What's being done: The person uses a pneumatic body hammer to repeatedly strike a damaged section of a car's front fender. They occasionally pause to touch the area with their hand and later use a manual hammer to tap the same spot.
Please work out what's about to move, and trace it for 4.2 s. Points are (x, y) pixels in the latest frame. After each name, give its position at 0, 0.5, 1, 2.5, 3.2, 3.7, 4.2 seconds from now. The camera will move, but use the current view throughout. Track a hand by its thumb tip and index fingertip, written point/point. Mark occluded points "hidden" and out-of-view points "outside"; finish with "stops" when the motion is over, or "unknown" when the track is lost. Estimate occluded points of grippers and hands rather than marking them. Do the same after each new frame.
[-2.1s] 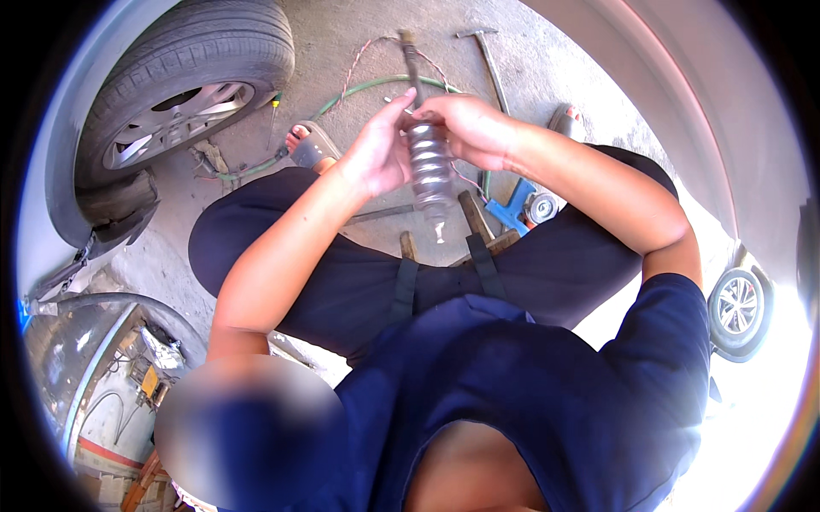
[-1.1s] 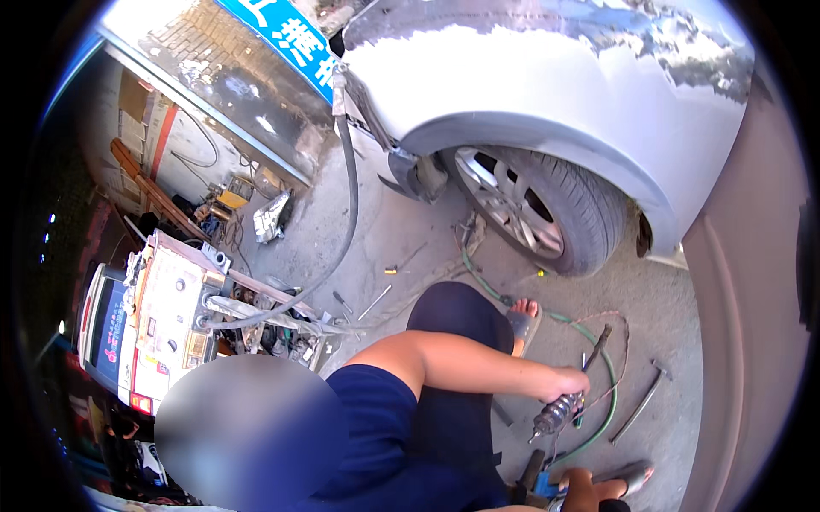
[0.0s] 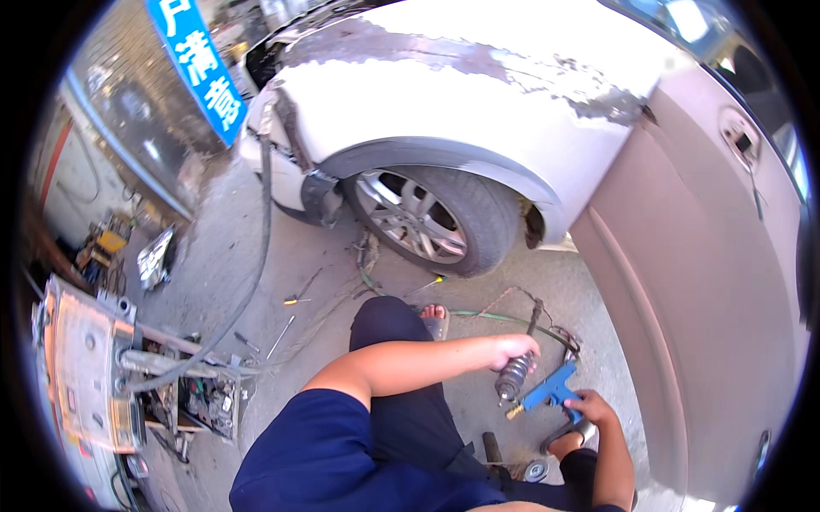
metal slide hammer with ribbed weight: (521, 358) (522, 345) (546, 362) (499, 250) (641, 272) (665, 259) (668, 238)
blue pistol-grip gun with green cable: (552, 388) (600, 389) (614, 409) (570, 367) (642, 415) (639, 415) (636, 406)
left hand: (539, 352)/(536, 358) (543, 338)/(540, 342) (565, 355)/(562, 357) (481, 216)/(504, 239) (647, 260)/(647, 259) (676, 232)/(672, 262) (675, 219)/(672, 254)
right hand: (565, 404)/(565, 404) (598, 418)/(578, 409) (621, 428)/(585, 424) (568, 375)/(551, 376) (621, 426)/(619, 407) (628, 418)/(622, 406) (626, 409)/(619, 398)

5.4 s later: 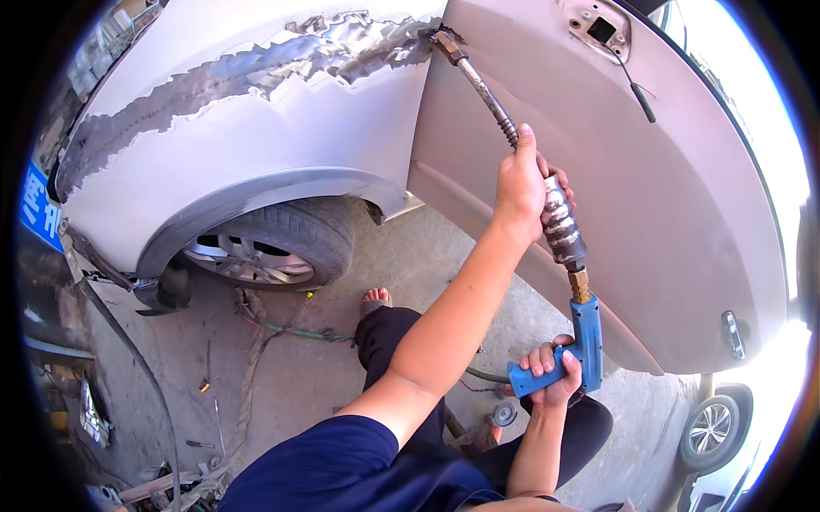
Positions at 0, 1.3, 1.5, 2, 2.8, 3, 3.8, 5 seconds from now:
metal slide hammer with ribbed weight: (532, 164) (519, 160) (515, 156) (507, 168) (533, 171) (528, 160) hidden (561, 151)
blue pistol-grip gun with green cable: (582, 348) (580, 350) (572, 351) (565, 353) (574, 359) (583, 356) (605, 366) (653, 370)
left hand: (520, 127)/(540, 166) (529, 136)/(531, 147) (529, 123)/(531, 136) (489, 105)/(501, 129) (524, 120)/(524, 148) (520, 108)/(515, 135) unknown
right hand: (568, 355)/(559, 336) (568, 357)/(556, 342) (558, 358)/(546, 347) (552, 364)/(538, 351) (566, 371)/(552, 362) (575, 368)/(561, 357) (590, 378)/(580, 364) (633, 383)/(623, 358)

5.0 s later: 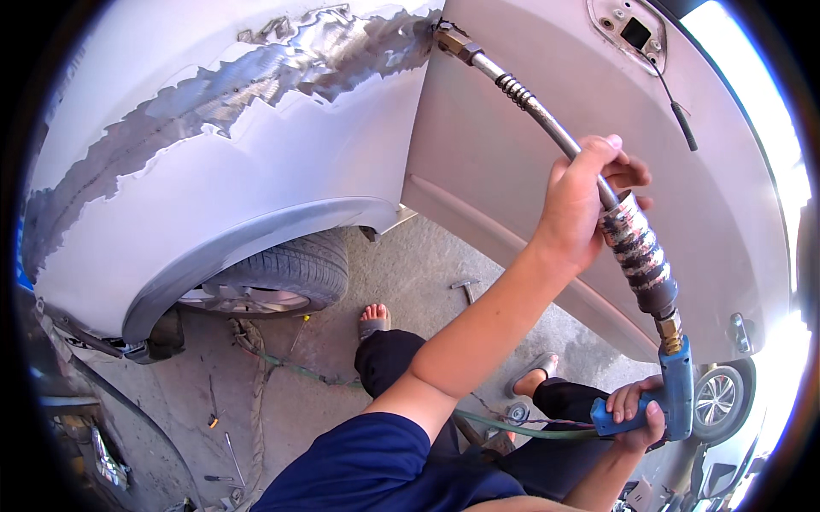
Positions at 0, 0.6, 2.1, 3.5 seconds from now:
metal slide hammer with ribbed weight: (596, 182) (587, 184) (567, 203) (547, 221)
blue pistol-grip gun with green cable: (673, 392) (666, 388) (625, 390) (440, 312)
left hand: (608, 135)/(619, 161) (534, 59)/(558, 89) (574, 180)/(586, 189) (549, 185)/(572, 188)
right hand: (654, 406)/(644, 380) (648, 402)/(638, 365) (610, 403)/(595, 380) (431, 314)/(429, 318)

